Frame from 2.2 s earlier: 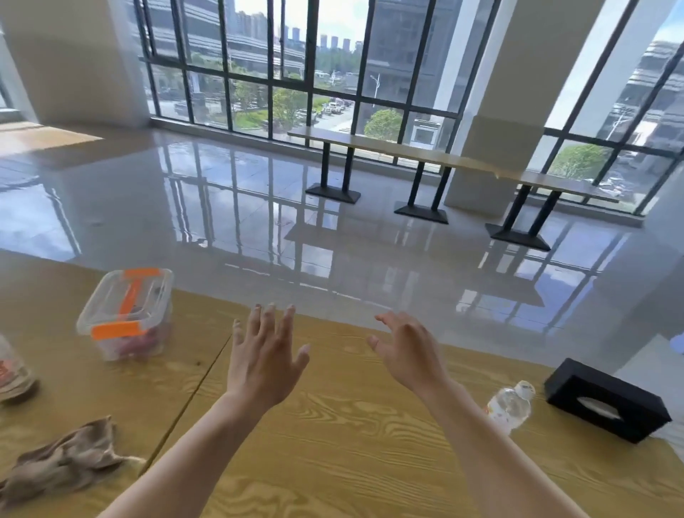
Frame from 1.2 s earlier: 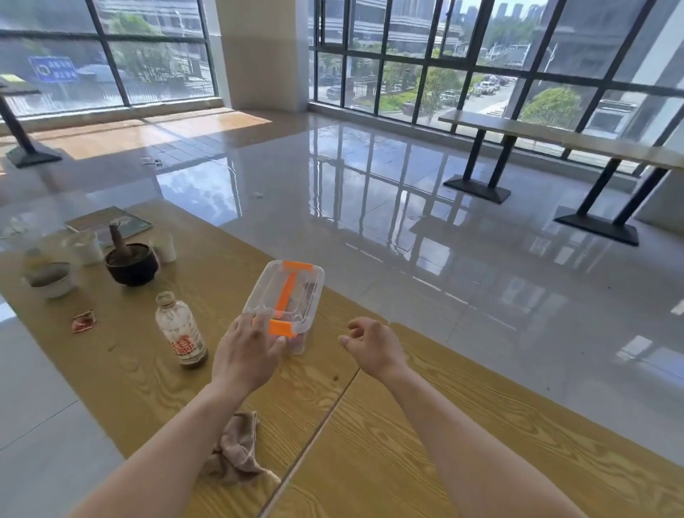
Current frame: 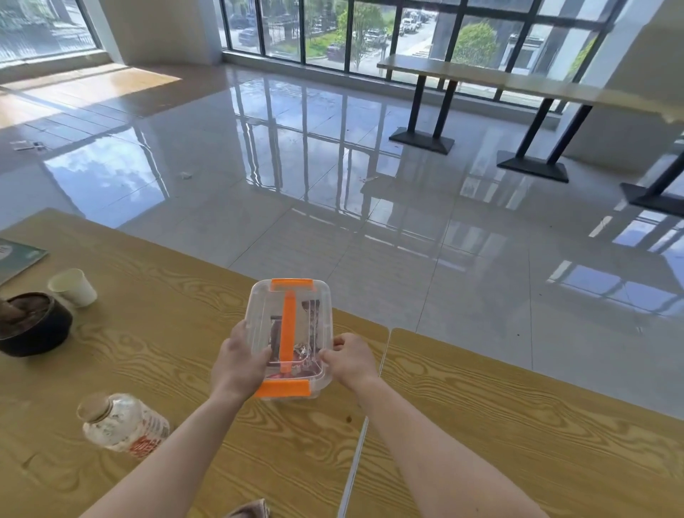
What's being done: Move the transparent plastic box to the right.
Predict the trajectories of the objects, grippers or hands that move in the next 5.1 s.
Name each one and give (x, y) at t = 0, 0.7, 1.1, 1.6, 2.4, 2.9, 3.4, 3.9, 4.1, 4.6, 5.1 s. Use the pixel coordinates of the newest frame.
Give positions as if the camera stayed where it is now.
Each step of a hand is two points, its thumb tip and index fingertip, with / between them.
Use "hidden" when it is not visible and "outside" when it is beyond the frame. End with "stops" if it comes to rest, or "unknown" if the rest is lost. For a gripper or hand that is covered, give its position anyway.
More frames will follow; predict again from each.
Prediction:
transparent plastic box with orange handle: (289, 336) (427, 390) (555, 486) outside outside outside outside outside outside outside outside
left hand: (268, 347)/(253, 323) (409, 395)/(398, 362) (547, 494)/(528, 448) outside outside outside outside outside outside outside outside
right hand: (320, 353)/(324, 350) (466, 433)/(472, 429) outside outside outside outside outside outside outside outside outside

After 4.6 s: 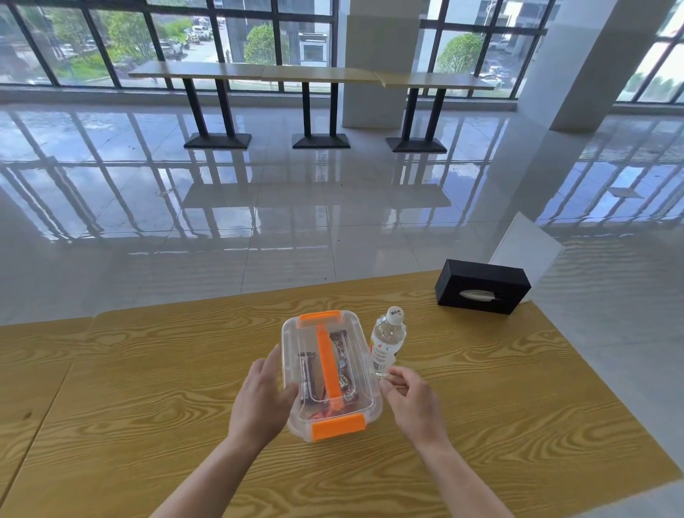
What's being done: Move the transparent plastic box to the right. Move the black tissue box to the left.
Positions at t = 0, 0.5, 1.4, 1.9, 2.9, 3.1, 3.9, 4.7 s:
transparent plastic box with orange handle: (330, 373) (305, 356) stops
black tissue box: (482, 287) (482, 287) (482, 287) (482, 287) (479, 288) (478, 287) (459, 291) (463, 294)
left hand: (297, 380)/(283, 340) (311, 375)/(289, 331) (444, 407)/(427, 352) (509, 342)/(486, 303) (466, 271)/(449, 271) (459, 269)/(449, 270) (438, 273)/(425, 271) (446, 288)/(435, 288)
right hand: (382, 381)/(389, 366) (412, 370)/(417, 351) (488, 374)/(492, 353) (533, 324)/(529, 307) (520, 287)/(519, 287) (520, 283)/(519, 286) (504, 277)/(501, 271) (513, 296)/(514, 293)

